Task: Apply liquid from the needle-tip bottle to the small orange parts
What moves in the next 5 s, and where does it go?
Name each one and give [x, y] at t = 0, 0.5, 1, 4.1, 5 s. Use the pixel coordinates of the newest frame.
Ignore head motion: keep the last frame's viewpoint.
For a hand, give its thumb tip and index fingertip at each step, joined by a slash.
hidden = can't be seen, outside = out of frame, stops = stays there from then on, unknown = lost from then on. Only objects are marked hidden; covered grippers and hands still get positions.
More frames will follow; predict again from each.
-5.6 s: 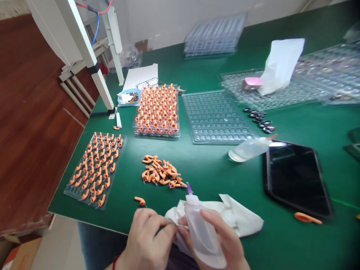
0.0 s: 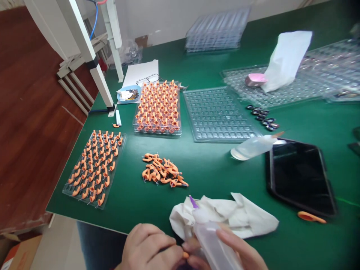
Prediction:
squeeze bottle with purple needle tip: hidden hidden [225, 244] [209, 158] [209, 158]
small orange earbud shell: [185, 255] outside [177, 244] hidden hidden
single clear tray of orange parts: [94, 167] [94, 167] [94, 167] [94, 167] [92, 156]
left hand: [181, 255]/[181, 251] outside/[188, 269] [172, 245]/[179, 245] [69, 173]/[71, 172] [73, 152]/[76, 155]

